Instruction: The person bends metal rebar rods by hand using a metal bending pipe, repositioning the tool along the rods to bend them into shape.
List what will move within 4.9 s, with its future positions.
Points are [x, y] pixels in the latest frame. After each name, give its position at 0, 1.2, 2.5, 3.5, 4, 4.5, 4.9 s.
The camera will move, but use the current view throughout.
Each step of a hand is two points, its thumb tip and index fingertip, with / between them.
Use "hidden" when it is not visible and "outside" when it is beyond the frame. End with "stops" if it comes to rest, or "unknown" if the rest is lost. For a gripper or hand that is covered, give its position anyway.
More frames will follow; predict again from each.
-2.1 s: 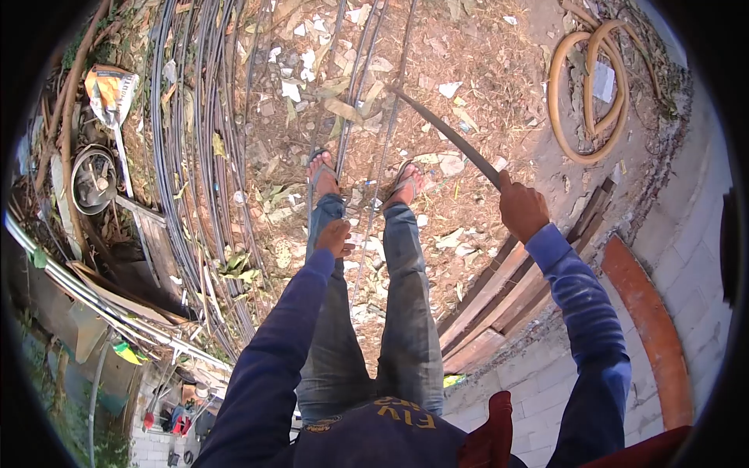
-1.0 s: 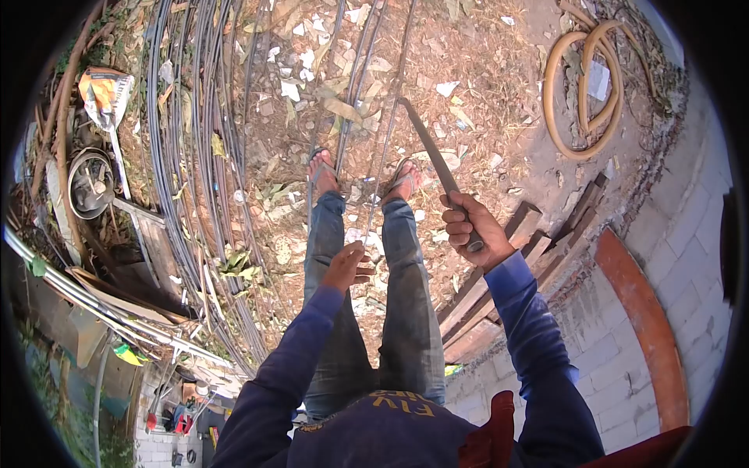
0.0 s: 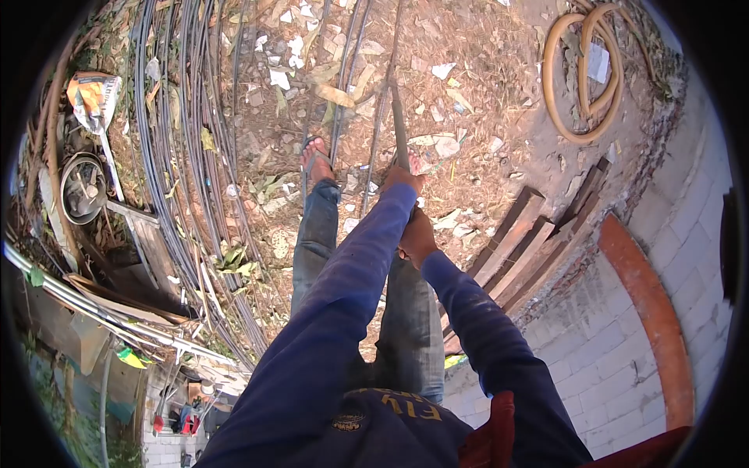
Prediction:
metal bending pipe: [403, 152] [439, 120] [391, 140] [398, 143] [403, 144] [398, 148] [444, 149]
left hand: [423, 178]/[406, 161] [339, 271]/[312, 252] [325, 263]/[302, 247] [419, 168]/[399, 166] [421, 185]/[409, 181] [413, 180]/[400, 173] [368, 160]/[361, 161]
right hand: [389, 215]/[398, 208] [482, 165]/[487, 147] [396, 188]/[409, 188] [385, 218]/[409, 195] [395, 225]/[420, 213] [386, 217]/[406, 202] [483, 203]/[483, 179]

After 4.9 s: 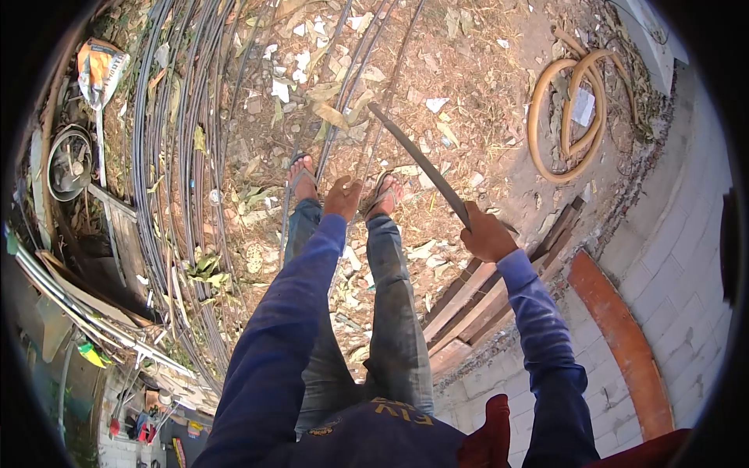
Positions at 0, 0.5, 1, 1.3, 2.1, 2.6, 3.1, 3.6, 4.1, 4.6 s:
metal bending pipe: [435, 177] [461, 222] [474, 210] [477, 206] [474, 198] [481, 196] [486, 206] [468, 215] [417, 58] [414, 56]
long steel rebar rod: [370, 135] [370, 135] [377, 148] [367, 142] [366, 139] [375, 70] stops
left hand: [359, 181]/[350, 182] [360, 175]/[348, 173] [379, 155]/[369, 150] [362, 147]/[356, 148] [364, 144]/[360, 149] [335, 193]/[329, 187] [285, 240]/[274, 225] [355, 190]/[344, 174] [431, 81]/[419, 91] [421, 92]/[392, 78]
right hand: [467, 230]/[469, 208] [480, 285]/[488, 270] [500, 259]/[505, 243] [504, 254]/[510, 237] [507, 248]/[512, 230] [505, 230]/[509, 223] [495, 233]/[495, 235] [477, 269]/[452, 276] [426, 81]/[407, 88] [432, 66]/[418, 70]

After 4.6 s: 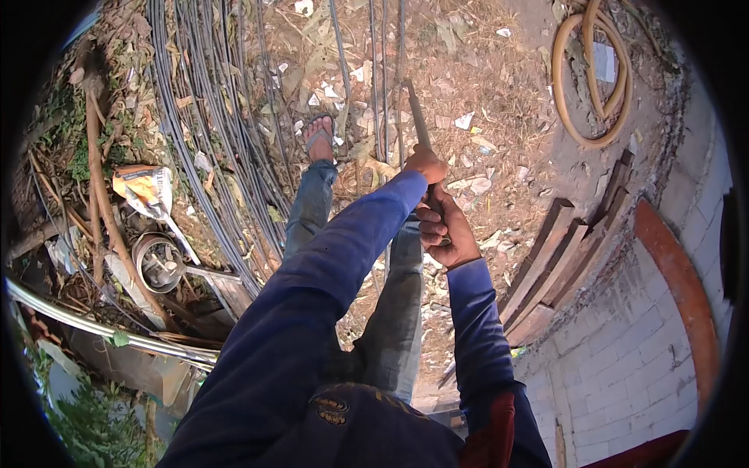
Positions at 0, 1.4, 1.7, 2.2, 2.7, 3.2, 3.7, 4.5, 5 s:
metal bending pipe: [425, 149] [416, 156] [416, 158] [413, 157] [414, 138] [411, 140] [413, 144] [430, 190] [414, 173]
left hand: [443, 165]/[415, 152] [432, 176]/[419, 169] [425, 177]/[425, 177] [431, 174]/[421, 168] [435, 145]/[421, 146] [432, 159]/[418, 155] [426, 162]/[421, 162] [391, 179]/[389, 183] [435, 177]/[428, 184]
right hand: [439, 188]/[429, 199] [411, 220]/[414, 225] [409, 221]/[413, 224] [406, 218]/[410, 222] [410, 190]/[414, 192] [401, 203]/[405, 206] [408, 211]/[414, 208] [435, 247]/[432, 256] [420, 227]/[416, 238]

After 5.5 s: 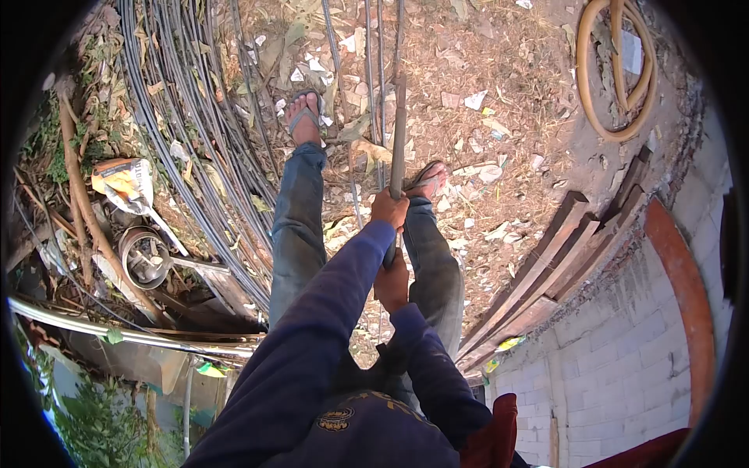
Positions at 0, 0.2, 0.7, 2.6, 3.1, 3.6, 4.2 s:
metal bending pipe: [397, 170] [402, 168] [433, 175] hidden hidden hidden [559, 167]
long steel rebar rod: [396, 76] [396, 76] [396, 76] hidden hidden hidden [459, 100]
left hand: [406, 199]/[404, 196] [410, 203]/[407, 199] [395, 179]/[394, 186] unknown
right hand: [375, 256]/[384, 253] [386, 259]/[392, 256] [428, 267]/[432, 264] unknown

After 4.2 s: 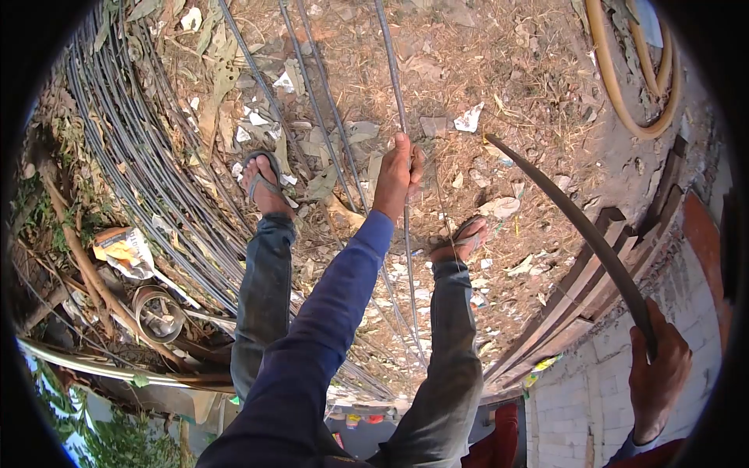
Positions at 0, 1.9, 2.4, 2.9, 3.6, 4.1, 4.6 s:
metal bending pipe: [591, 234] hidden hidden [613, 256] [587, 252] [581, 248] [581, 255]
long steel rebar rod: [405, 158] [398, 232] [362, 202] [398, 175] [415, 156] [411, 154] [412, 160]
left hand: [396, 135]/[410, 169] [361, 148]/[373, 158] [357, 134]/[366, 141] [383, 119]/[389, 122] [409, 112]/[411, 132] [402, 111]/[406, 127] [408, 110]/[402, 125]
right hand: [644, 332]/[654, 299] [641, 324]/[649, 303] [644, 340]/[648, 320] [655, 339]/[657, 318] [628, 343]/[635, 321] [622, 344]/[630, 321] [616, 348]/[624, 326]

